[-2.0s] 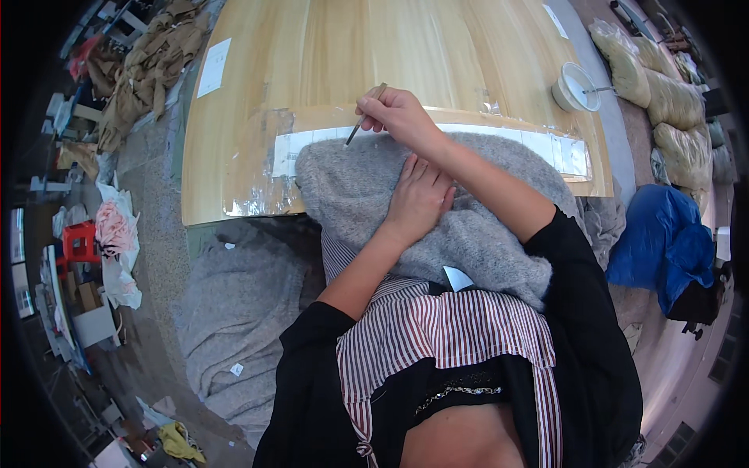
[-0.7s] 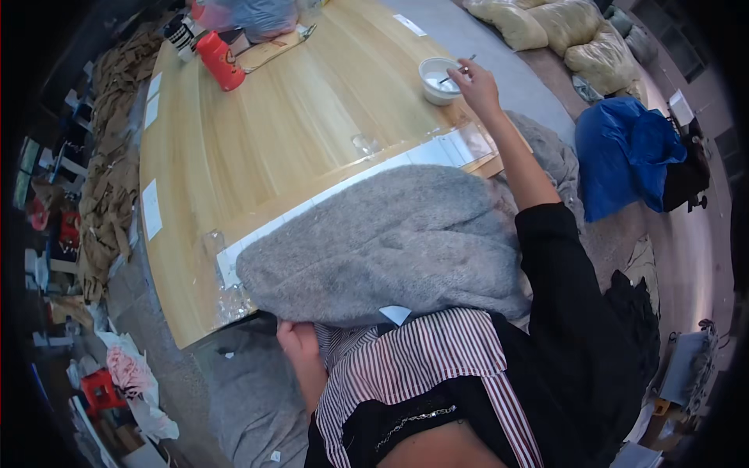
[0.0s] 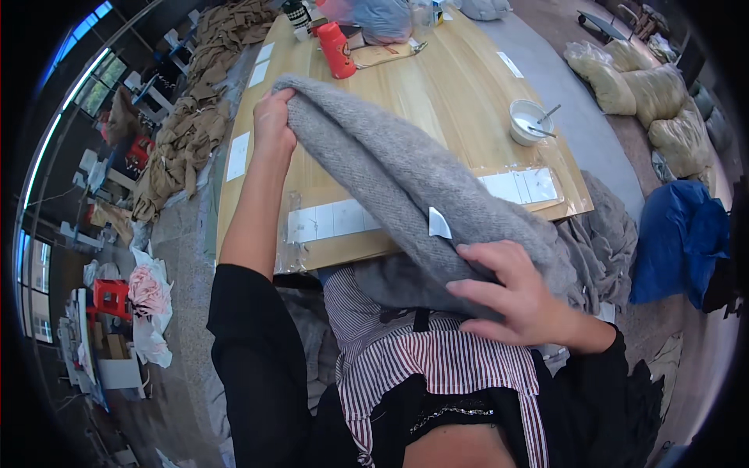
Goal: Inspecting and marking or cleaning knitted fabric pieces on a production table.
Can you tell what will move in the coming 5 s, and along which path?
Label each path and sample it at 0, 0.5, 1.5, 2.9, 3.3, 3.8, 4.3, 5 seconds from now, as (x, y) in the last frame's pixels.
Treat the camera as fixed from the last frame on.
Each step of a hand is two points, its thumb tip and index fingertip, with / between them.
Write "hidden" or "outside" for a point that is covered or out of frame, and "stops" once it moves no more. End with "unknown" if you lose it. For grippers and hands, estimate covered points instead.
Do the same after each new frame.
grey knitted sweater: (421, 193) (411, 159) (394, 124) (421, 145) (385, 133) (379, 155) (401, 157) (397, 157)
thin marking brush: (541, 131) (541, 131) (541, 131) (541, 131) (541, 131) (541, 131) (541, 131) (534, 110)
left hand: (289, 89)/(290, 83) (257, 128)/(265, 126) (281, 126)/(283, 131) (290, 173)/(292, 175) (292, 175)/(290, 175) (300, 212)/(296, 208) (301, 222)/(296, 214) (297, 230)/(291, 225)
right hand: (475, 320)/(465, 276) (424, 139)/(414, 130) (503, 167)/(477, 134) (603, 467)/(596, 442) (402, 174)/(399, 166) (446, 196)/(444, 192) (476, 191)/(475, 184) (531, 106)/(532, 107)

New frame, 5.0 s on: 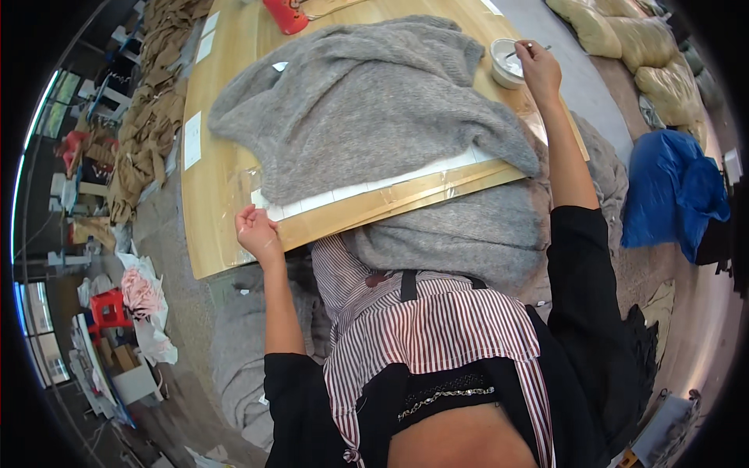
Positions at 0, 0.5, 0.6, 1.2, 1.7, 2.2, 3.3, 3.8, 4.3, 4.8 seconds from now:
grey knitted sweater: (363, 111) (371, 106) (377, 105) (353, 111) (349, 110) (343, 106) (340, 107) (361, 107) (349, 106) (311, 97)
thin marking brush: (518, 50) (533, 62) (542, 61) (384, 142) (379, 138) (343, 147) (311, 158) (545, 51) (511, 69) (511, 69)
left hand: (263, 209)/(257, 205) (393, 188)/(370, 162) (419, 198)/(399, 166) (442, 204)/(422, 167) (441, 204)/(424, 168) (439, 199)/(425, 164) (436, 197)/(425, 165) (442, 204)/(424, 168) (270, 61)/(250, 53) (301, 106)/(275, 89)
right hand: (515, 46)/(517, 46) (544, 53)/(538, 56) (555, 57)/(547, 58) (385, 125)/(383, 134) (377, 123)/(377, 131) (337, 137)/(341, 142) (303, 150)/(307, 153) (546, 48)/(550, 48) (447, 153)/(441, 135) (305, 54)/(294, 68)

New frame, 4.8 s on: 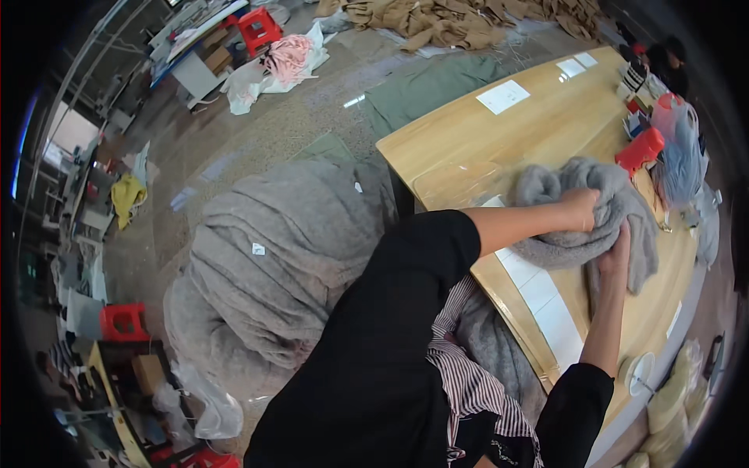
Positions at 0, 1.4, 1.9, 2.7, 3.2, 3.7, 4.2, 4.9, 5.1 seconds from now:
grey knitted sweater: (585, 222) (306, 231) stops
grey knitted sweater: (497, 345) (497, 409) (508, 420) outside (536, 335) (511, 384) (525, 367) (526, 373) (531, 373)
left hand: (589, 229)/(593, 194) (483, 312)/(481, 295) (361, 392)/(371, 396) (442, 373)/(452, 369) (368, 140)/(396, 113) (453, 290)/(465, 278) (489, 317)/(489, 308) (468, 319)/(471, 307) (464, 310)/(461, 298)
right hand: (622, 211)/(607, 200) (477, 467)/(485, 461) (482, 445)/(494, 428) unknown

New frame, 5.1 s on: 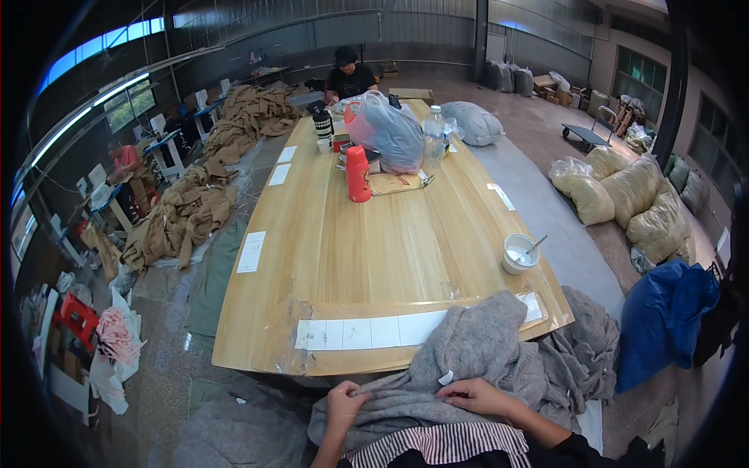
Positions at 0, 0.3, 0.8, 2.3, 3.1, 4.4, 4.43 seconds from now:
grey knitted sweater: (456, 363) (459, 370) (401, 384) (421, 377) (433, 368) (427, 381) (427, 380)
left hand: (370, 395)/(361, 392) (394, 398)/(387, 394) (297, 365)/(293, 341) (308, 335)/(305, 332) (324, 346)/(321, 336) (414, 368)/(409, 349) (414, 368)/(410, 350)
right hand: (446, 403)/(436, 391) (393, 405)/(375, 371) (496, 366)/(490, 351) (491, 320)/(484, 311) (501, 317)/(501, 300) (542, 248)/(533, 250) (531, 253)/(523, 256)

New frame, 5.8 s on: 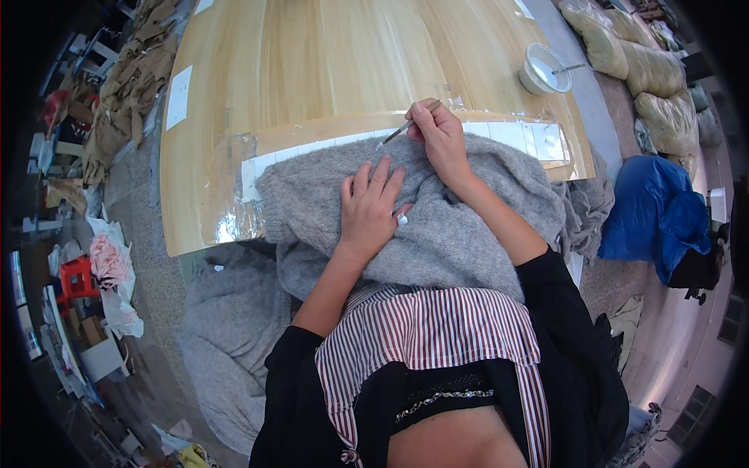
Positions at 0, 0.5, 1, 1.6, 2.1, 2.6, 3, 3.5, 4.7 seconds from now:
thin marking brush: (407, 124) (362, 117) (357, 126) (325, 134) (316, 140) (327, 122) (578, 84) (571, 87) (571, 87)
grey knitted sweater: (421, 222) (421, 222) (421, 217) (420, 219) (424, 214) (418, 219) (421, 210) (425, 208) (401, 91)
left hand: (406, 206)/(400, 173) (405, 206)/(401, 172) (408, 206)/(402, 173) (406, 207)/(402, 177) (403, 208)/(403, 184) (402, 204)/(400, 178) (274, 251)/(265, 241) (280, 261)/(276, 260) (234, 22)/(251, 19)
right hand: (411, 109)/(404, 121) (362, 98)/(360, 113) (355, 110)/(354, 121) (325, 111)/(324, 126) (311, 128)/(316, 137) (329, 105)/(327, 115) (592, 86)/(581, 85) (570, 110)/(572, 105) (273, 21)/outside

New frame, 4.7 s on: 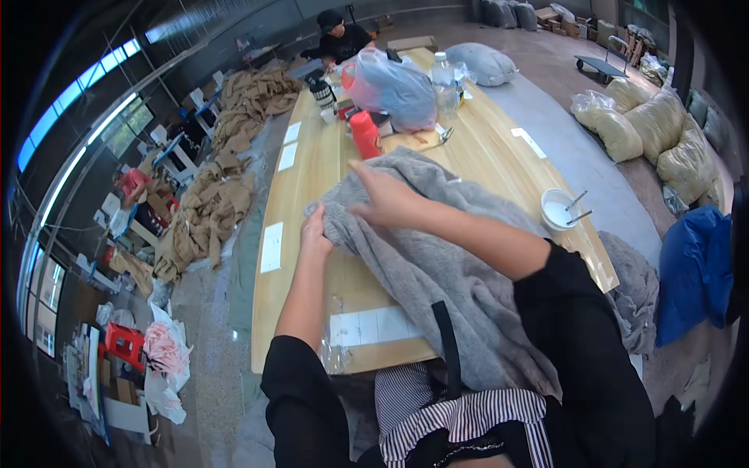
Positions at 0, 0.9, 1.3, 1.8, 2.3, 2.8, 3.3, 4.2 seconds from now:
grey knitted sweater: (451, 263) (431, 213) (439, 200) (436, 195) (427, 208) (433, 221) (422, 242) (441, 242)
left hand: (321, 200)/(334, 199) (334, 259)/(334, 256) (351, 281)/(347, 269) (439, 392)/(437, 384) (360, 265)/(342, 270) (370, 279)/(360, 281) (341, 306)/(336, 313) (341, 328)/(338, 330)
right hand: (357, 215)/(357, 171) (454, 268)/(440, 248) (492, 167)/(496, 154) (430, 229)/(424, 213) (458, 210)/(458, 218) (463, 277)/(458, 269) (475, 288)/(473, 285) (542, 269)/(547, 263)

